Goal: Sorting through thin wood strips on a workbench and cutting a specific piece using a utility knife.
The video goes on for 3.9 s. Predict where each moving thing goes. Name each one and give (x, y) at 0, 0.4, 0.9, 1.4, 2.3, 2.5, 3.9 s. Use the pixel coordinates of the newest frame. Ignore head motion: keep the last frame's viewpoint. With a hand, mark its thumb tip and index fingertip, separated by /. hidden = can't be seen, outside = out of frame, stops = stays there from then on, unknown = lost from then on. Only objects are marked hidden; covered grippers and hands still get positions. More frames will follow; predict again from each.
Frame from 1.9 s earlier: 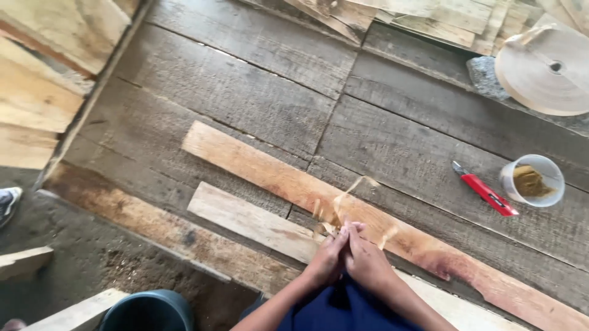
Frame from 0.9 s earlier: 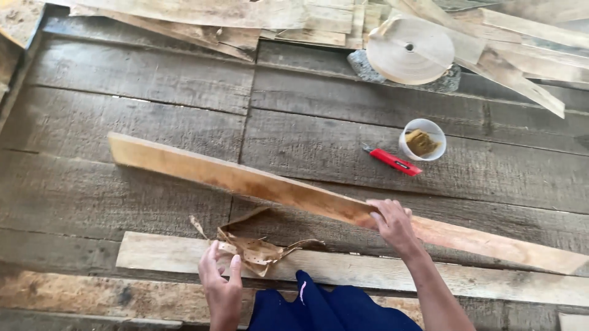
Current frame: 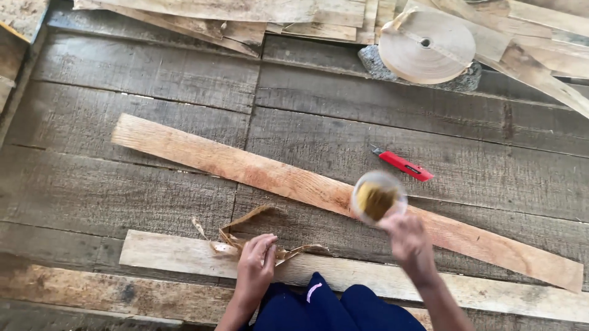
long reddish wood strip with dark knot: (336, 197) (336, 197) (358, 194) (317, 127) (271, 78) (274, 76) (271, 73)
plastic cup with yellow sponge: (378, 199) (358, 231) stops
left hand: (275, 248)/(277, 237) (267, 230)/(269, 220) (267, 228)/(269, 220) (276, 186)/(271, 175) (275, 144)/(269, 131) (286, 119)/(275, 98) (211, 74)/(174, 62)
right hand: (390, 229)/(381, 225) (399, 240)/(395, 218) (428, 229)/(436, 195) (389, 159)/(388, 133) (336, 105)/(333, 83) (334, 103)/(331, 81) (330, 96)/(327, 81)

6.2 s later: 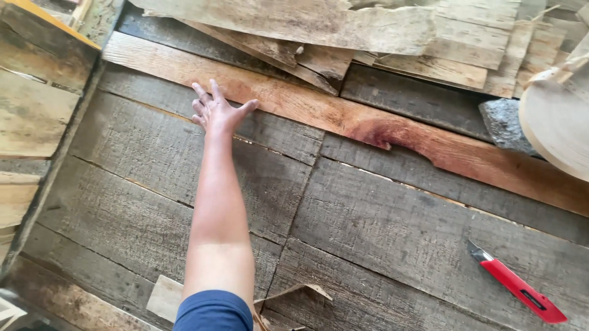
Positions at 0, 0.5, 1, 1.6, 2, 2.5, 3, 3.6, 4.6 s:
long reddish wood strip with dark knot: (348, 120) (359, 126) (354, 120) (344, 95) stops
long pale wood strip: (166, 299) (166, 299) (166, 299) (166, 299) outside outside outside outside outside
tangle of paper tape scraps: (271, 303) (271, 303) (271, 303) (271, 303) (271, 303) outside outside outside outside
left hand: (257, 104)/(218, 81) (234, 80)/(207, 77) (224, 87)/(203, 69) outside outside outside outside outside outside

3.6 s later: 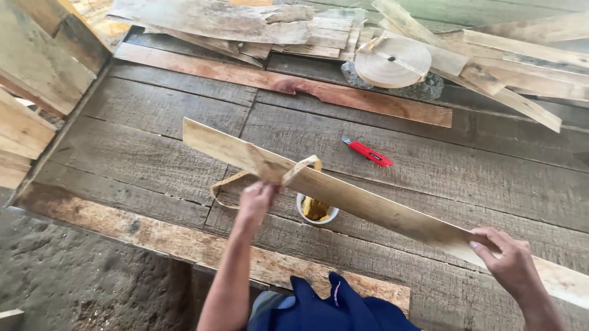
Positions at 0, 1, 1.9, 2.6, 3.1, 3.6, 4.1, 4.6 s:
long pale wood strip: (405, 221) (484, 247) outside outside outside outside outside outside
tangle of paper tape scraps: (267, 177) (176, 178) stops
left hand: (271, 183)/(280, 188) (380, 247)/(416, 207) (523, 265)/(552, 240) (472, 171)/(461, 166) (475, 135)/(469, 126) (474, 128)/(471, 121) (458, 137)/(464, 128) (465, 136)/(468, 123)
right hand: (473, 247)/(470, 235) outside/(582, 263) outside outside outside outside outside outside

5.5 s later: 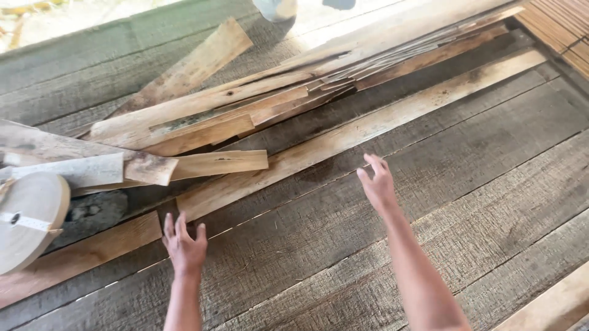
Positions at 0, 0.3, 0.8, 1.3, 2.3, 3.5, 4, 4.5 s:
red utility knife: outside outside outside outside outside (145, 195) (117, 154) (118, 158)
short pale rectangular wood piece: (74, 170) (74, 170) (74, 170) (74, 170) (74, 170) (74, 170) (73, 169) (2, 160)
left hand: (202, 227)/(182, 215) (221, 323)/(216, 308) outside outside outside outside unknown
right hand: (357, 172)/(363, 157) (336, 286)/(332, 270) outside outside outside (138, 207)/(138, 200) (110, 173)/(111, 144) (94, 168)/(101, 180)

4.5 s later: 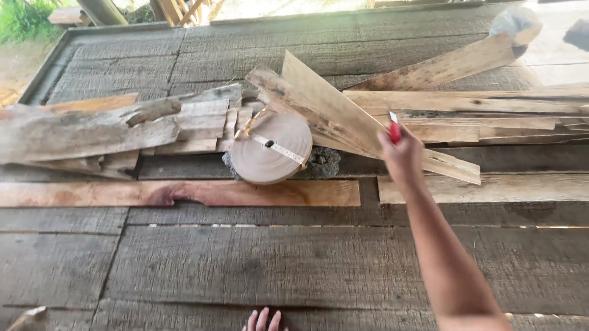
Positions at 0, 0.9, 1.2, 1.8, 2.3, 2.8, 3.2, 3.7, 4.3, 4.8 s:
red utility knife: (395, 131) outside outside (414, 265) (397, 231) (403, 235) (397, 245) (386, 237) (368, 234) (370, 240)
short pale rectangular wood piece: (336, 104) outside outside (336, 248) (331, 222) (333, 222) (329, 221) stops
left hand: (287, 326)/(279, 312) outside outside (343, 270)/(343, 234) (339, 240)/(339, 211) (341, 240)/(341, 213) (337, 238)/(337, 215) (335, 235)/(343, 217) (347, 236)/(347, 217) (347, 235)/(347, 217)
right hand: (380, 134)/(382, 146) outside outside (394, 253)/(399, 250) (387, 233)/(388, 227) (395, 230)/(402, 225) (394, 237)/(395, 231) (381, 238)/(383, 227) (360, 226)/(367, 228) (362, 224)/(369, 225)

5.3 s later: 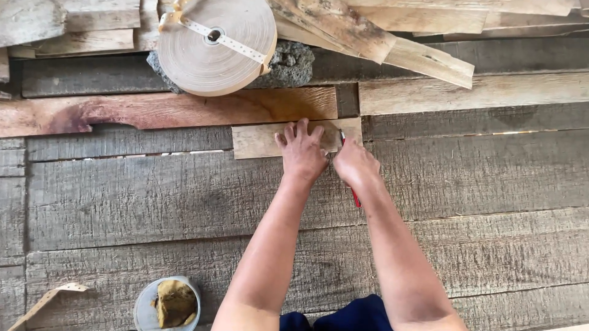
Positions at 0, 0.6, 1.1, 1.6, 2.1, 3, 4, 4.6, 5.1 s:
red utility knife: (350, 170) (351, 186) (355, 220) (377, 252) (359, 288) (351, 286) outside (353, 292) (362, 313)
short pale rectangular wood piece: (296, 138) (297, 139) (297, 139) (297, 171) (296, 275) (296, 271) (297, 279) stops
left hand: (320, 153)/(320, 136) (323, 153)/(319, 134) (322, 154)/(318, 128) (329, 185)/(318, 149) (339, 286)/(314, 248) (330, 281)/(316, 243) (334, 285)/(320, 248) stops
right hand: (340, 153)/(344, 153) (345, 170)/(346, 174) (346, 205)/(348, 207) (370, 233)/(371, 233) (351, 274)/(356, 269) (335, 270)/(340, 267) (353, 317)/(357, 310) (336, 275)/(342, 270) (342, 297)/(348, 286)

